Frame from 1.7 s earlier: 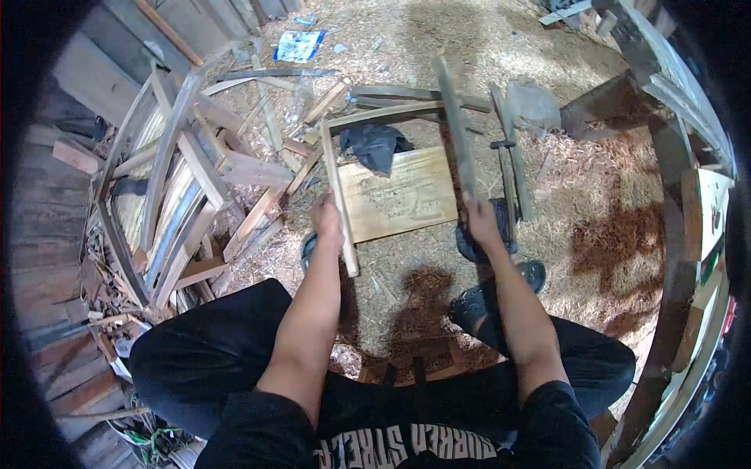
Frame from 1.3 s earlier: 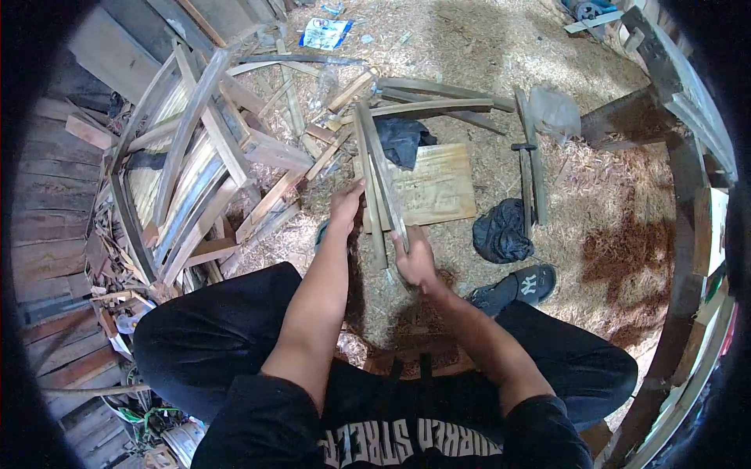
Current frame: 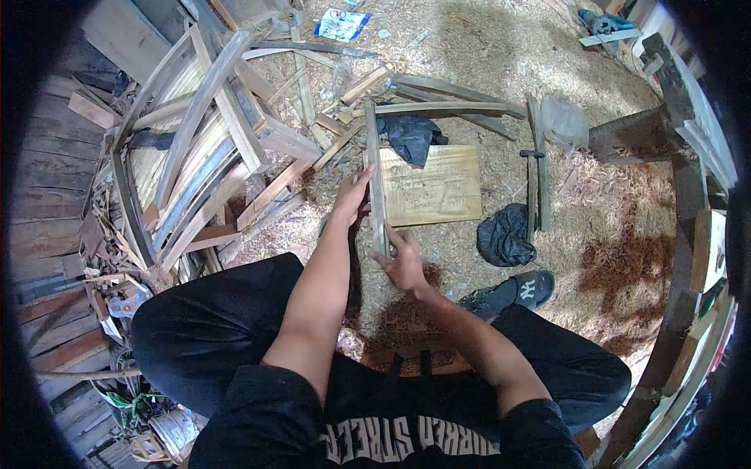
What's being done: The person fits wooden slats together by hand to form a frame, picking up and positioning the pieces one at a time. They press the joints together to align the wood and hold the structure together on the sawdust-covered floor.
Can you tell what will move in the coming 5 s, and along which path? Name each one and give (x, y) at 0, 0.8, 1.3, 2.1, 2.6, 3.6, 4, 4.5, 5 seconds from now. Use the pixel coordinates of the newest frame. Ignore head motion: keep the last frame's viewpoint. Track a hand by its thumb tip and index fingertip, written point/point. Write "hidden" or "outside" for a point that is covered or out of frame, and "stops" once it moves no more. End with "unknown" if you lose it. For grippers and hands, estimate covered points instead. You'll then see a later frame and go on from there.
L-shaped wooden frame piece: (413, 107) (415, 107) (415, 106) (369, 142) (403, 121) (370, 141) stops
weathered wooden slat: (375, 176) (377, 176) (378, 174) (445, 141) (440, 120) (441, 126) (436, 124) (441, 126) (446, 128)
left hand: (372, 165)/(375, 178) (373, 165)/(373, 176) (374, 168)/(377, 180) (364, 179)/(360, 172) stops
right hand: (375, 256)/(388, 219) (377, 255)/(390, 224) (377, 253)/(389, 229) (510, 204)/(509, 173) (503, 155)/(497, 135) (506, 153)/(502, 135) (510, 153)/(498, 134) (517, 152)/(512, 137) (519, 155)/(516, 145)

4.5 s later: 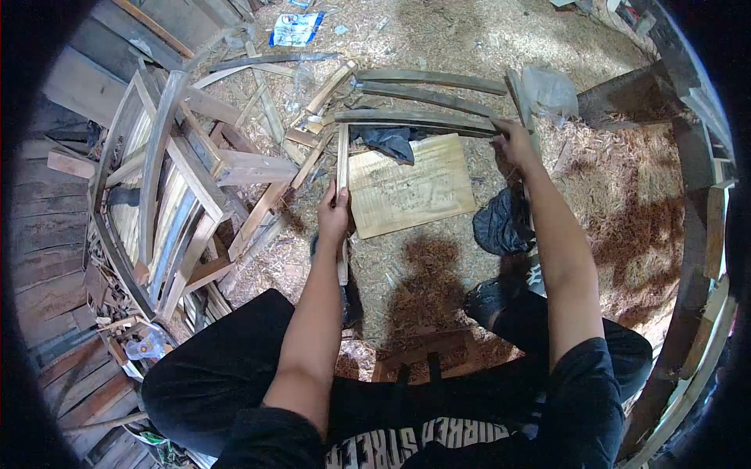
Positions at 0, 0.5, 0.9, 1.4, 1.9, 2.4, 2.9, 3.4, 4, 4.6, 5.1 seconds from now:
L-shaped wooden frame piece: (343, 147) (343, 146) (344, 144) (344, 143) (380, 121) (383, 119) (383, 119) (391, 119) (400, 117) (424, 120) (396, 63)
weathered wooden slat: (417, 118) (423, 119) (426, 119) (427, 121) (425, 126) (352, 195) (349, 196) (359, 191) (494, 181) (503, 182) (522, 147)
left hand: (346, 190)/(336, 180) (345, 190)/(335, 178) (345, 189)/(335, 177) (345, 188)/(335, 178) (339, 184)/(347, 189) (341, 189)/(350, 183) (333, 181)/(348, 184) (338, 176)/(350, 186) (392, 132)/(385, 114) (413, 126)/(412, 114) (385, 85)/(369, 67)
right hand: (503, 133)/(496, 117) (506, 136)/(502, 125) (504, 132)/(504, 131) (506, 142)/(504, 125) (470, 175)/(476, 161) (357, 262)/(359, 249) (342, 251)/(345, 246) (360, 248)/(362, 233) (483, 229)/(481, 232) (499, 231)/(495, 241) (544, 217)/(544, 213)

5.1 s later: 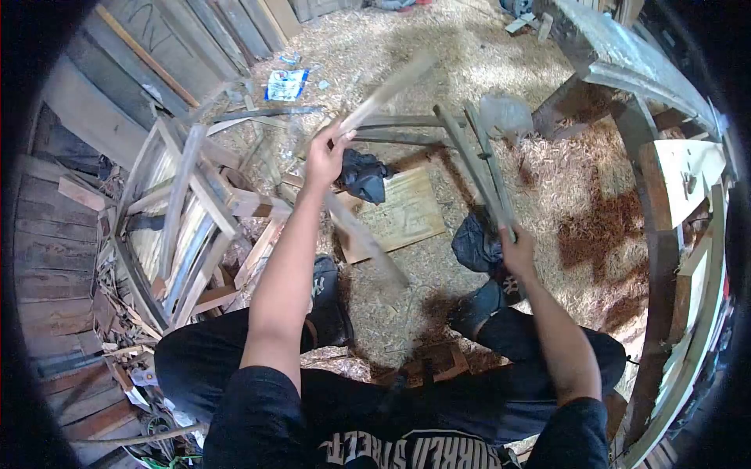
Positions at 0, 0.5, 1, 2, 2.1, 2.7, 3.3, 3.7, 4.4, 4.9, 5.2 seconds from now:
L-shaped wooden frame piece: (359, 115) (328, 168) (308, 169) (300, 172) (300, 173) (297, 184) (300, 178) (301, 176) (318, 167) (331, 151) (341, 157)
weathered wooden slat: (474, 168) (497, 133) (398, 156) (370, 166) (371, 166) (362, 179) (371, 170) (372, 169) (411, 142) (406, 164) (400, 163)
left hand: (352, 133)/(340, 120) (352, 184)/(335, 169) (327, 171)/(315, 165) (314, 173)/(293, 153) (308, 171)/(285, 151) (308, 164)/(267, 145) (313, 163)/(283, 139) (316, 163)/(287, 140) (337, 183)/(317, 166) (343, 176)/(333, 166) (348, 170)/(337, 162)
right hand: (501, 224)/(503, 222) (554, 192)/(556, 172) (511, 170)/(510, 147) (505, 161)/(487, 128) (505, 160)/(489, 126) (512, 157)/(495, 125) (515, 156)/(496, 122) (516, 154)/(499, 121) (495, 161)/(489, 138) (465, 188)/(460, 172) (446, 199)/(441, 182)

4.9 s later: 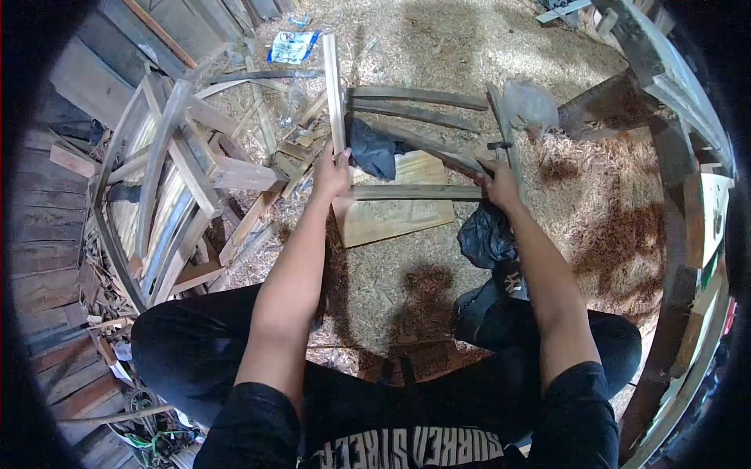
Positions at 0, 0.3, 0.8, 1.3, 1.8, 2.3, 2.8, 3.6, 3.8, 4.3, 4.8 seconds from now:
L-shaped wooden frame piece: (337, 120) (347, 127) (369, 109) (424, 114) (413, 117) (405, 108) (399, 114) (394, 124) (404, 124) (418, 129) (421, 121)
weathered wooden slat: (425, 143) (419, 141) (457, 158) (457, 158) (457, 158) (457, 158) (442, 152) (482, 186) (497, 187) (504, 184) (519, 174)
left hand: (348, 149)/(337, 137) (354, 143)/(342, 133) (366, 119)/(360, 107) (397, 124)/(408, 116) (375, 140)/(373, 116) (363, 137)/(350, 109) (356, 143)/(346, 115) (343, 147)/(337, 118) (355, 145)/(357, 113) (401, 135)/(405, 118) (392, 127)/(396, 113)
right hand: (482, 177)/(478, 159) (461, 187)/(457, 167) (426, 231)/(430, 218) (381, 237)/(390, 232) (380, 230)/(389, 225) (473, 196)/(476, 189) (473, 181)/(476, 159) (495, 221)/(499, 219) (503, 228)/(503, 228) (499, 228)/(495, 230) (509, 223)/(511, 222)

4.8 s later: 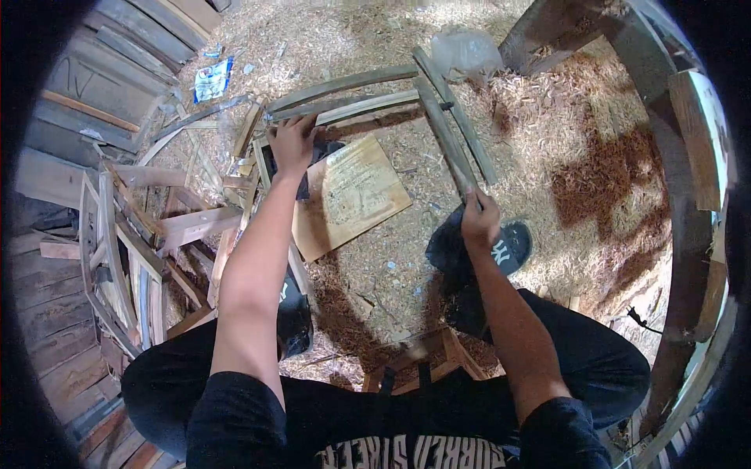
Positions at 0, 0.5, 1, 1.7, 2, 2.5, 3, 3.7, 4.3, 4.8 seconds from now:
L-shaped wooden frame piece: (343, 111) (317, 91) (308, 83) (278, 97) (278, 116) (287, 126) (302, 112) (323, 102) (368, 130) (376, 130)
weathered wooden slat: (447, 138) (454, 103) (472, 58) (433, 25) (366, 39) (316, 70) (234, 161) (366, 187) (427, 216) (438, 221)
left hand: (314, 129)/(314, 114) (294, 117)/(287, 101) (289, 116)/(281, 98) (268, 136)/(250, 124) (276, 153)/(258, 146) (285, 156)/(269, 149) (298, 141)/(285, 133) (306, 126)/(301, 110) (353, 139)/(351, 126) (383, 136)/(362, 130)
right hand: (470, 191)/(474, 188) (497, 158)/(503, 153) (527, 129)/(529, 119) (540, 112)/(540, 92) (502, 114)/(506, 91) (473, 127)/(475, 102) (450, 188)/(452, 143) (438, 218)/(453, 188) (424, 234)/(436, 225) (427, 248)/(441, 235)

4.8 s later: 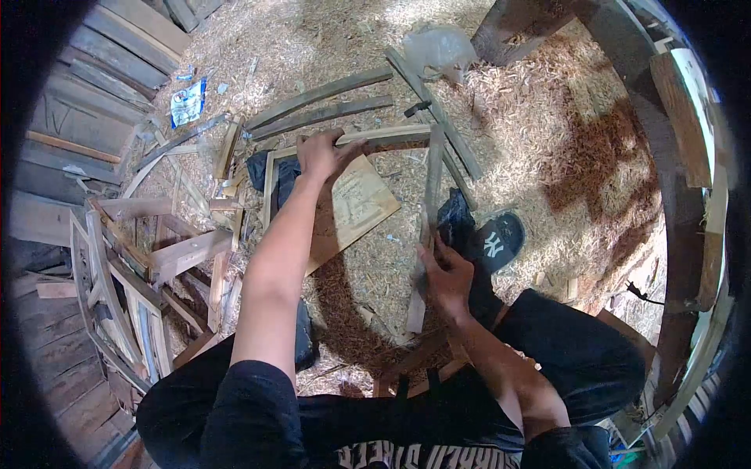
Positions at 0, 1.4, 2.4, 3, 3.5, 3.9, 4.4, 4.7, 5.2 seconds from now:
L-shaped wooden frame piece: (357, 137) (357, 127) (356, 122) (339, 134) (342, 129) (341, 131) (344, 130) (348, 128) (363, 126)
weathered wooden slat: (428, 225) (484, 207) (468, 214) (410, 213) (372, 252) (352, 255) (370, 241) (376, 246) (361, 254)
left hand: (364, 143)/(342, 139) (341, 118)/(345, 139) (334, 120)/(364, 130) (351, 154)/(343, 136) (352, 158)/(340, 135) (347, 167)/(336, 150) (313, 237)/(291, 218) (293, 265)/(279, 248) (272, 244)/(264, 228)
right hand: (420, 251)/(432, 236) (509, 308)/(529, 260) (506, 309)/(520, 246) (448, 300)/(456, 234) (344, 307)/(376, 215) (364, 264)/(354, 200) (386, 261)/(376, 200) (390, 266)/(383, 209) (369, 284)/(373, 222)

